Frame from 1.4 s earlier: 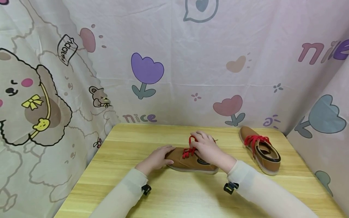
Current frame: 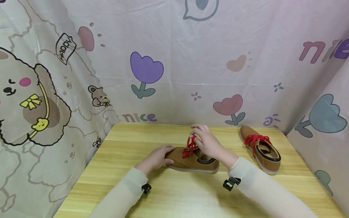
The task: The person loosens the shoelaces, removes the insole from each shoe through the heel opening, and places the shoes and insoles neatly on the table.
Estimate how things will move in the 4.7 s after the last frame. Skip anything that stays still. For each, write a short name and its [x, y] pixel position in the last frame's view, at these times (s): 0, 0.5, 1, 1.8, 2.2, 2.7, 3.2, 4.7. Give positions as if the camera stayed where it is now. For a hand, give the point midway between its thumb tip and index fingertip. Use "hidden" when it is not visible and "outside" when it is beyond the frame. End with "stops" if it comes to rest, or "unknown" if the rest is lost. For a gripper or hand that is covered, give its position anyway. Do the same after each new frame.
red shoelace: [191, 145] [198, 142] [201, 140] [195, 145] stops
right hand: [188, 138] [206, 118] [226, 109] [207, 128] [197, 138] [195, 141] [201, 127] [208, 131]

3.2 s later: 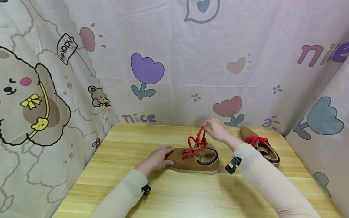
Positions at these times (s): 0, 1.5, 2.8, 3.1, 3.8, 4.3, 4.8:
right hand: [201, 128] [208, 132] [208, 151] [208, 152] [207, 151] [207, 153] [208, 158]

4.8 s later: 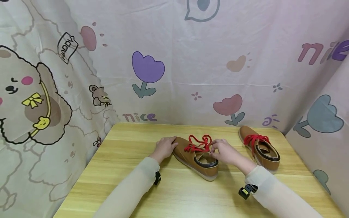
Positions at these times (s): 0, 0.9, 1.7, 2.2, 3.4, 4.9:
left hand: [173, 141] [178, 150] [182, 142] [187, 150] [185, 146] [183, 148]
right hand: [209, 156] [204, 153] [201, 157] [199, 152] [196, 148] [200, 147]

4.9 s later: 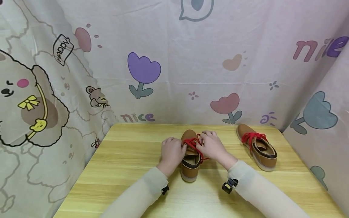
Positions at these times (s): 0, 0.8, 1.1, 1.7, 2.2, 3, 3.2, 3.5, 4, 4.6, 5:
left hand: [181, 147] [175, 142] [172, 143] [177, 147] [174, 145] [178, 134] [179, 134] [181, 136] [178, 140] [176, 135] [173, 137]
right hand: [197, 146] [199, 144] [200, 144] [198, 144] [196, 146] [198, 154] [198, 156] [198, 157] [201, 156] [202, 159] [204, 156]

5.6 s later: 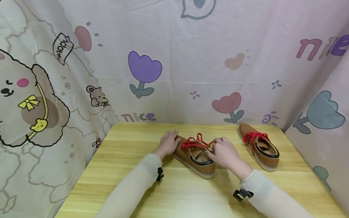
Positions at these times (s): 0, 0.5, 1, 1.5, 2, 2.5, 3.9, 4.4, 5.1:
left hand: [175, 137] [174, 141] [171, 147] [170, 150] stops
right hand: [208, 156] [210, 153] [207, 147] [206, 145] [203, 147] [199, 152] [200, 148] [200, 143] [199, 145]

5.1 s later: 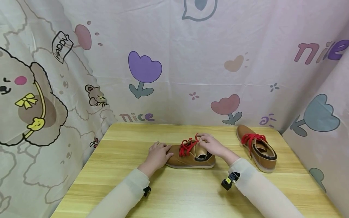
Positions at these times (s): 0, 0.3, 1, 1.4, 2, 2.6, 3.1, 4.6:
tan insole: [201, 150] [202, 148] [205, 145] [205, 145] [207, 144] [214, 147] [221, 147] [230, 138]
right hand: [198, 146] [200, 143] [205, 139] [204, 138] [206, 136] [216, 143] [224, 141] [232, 135]

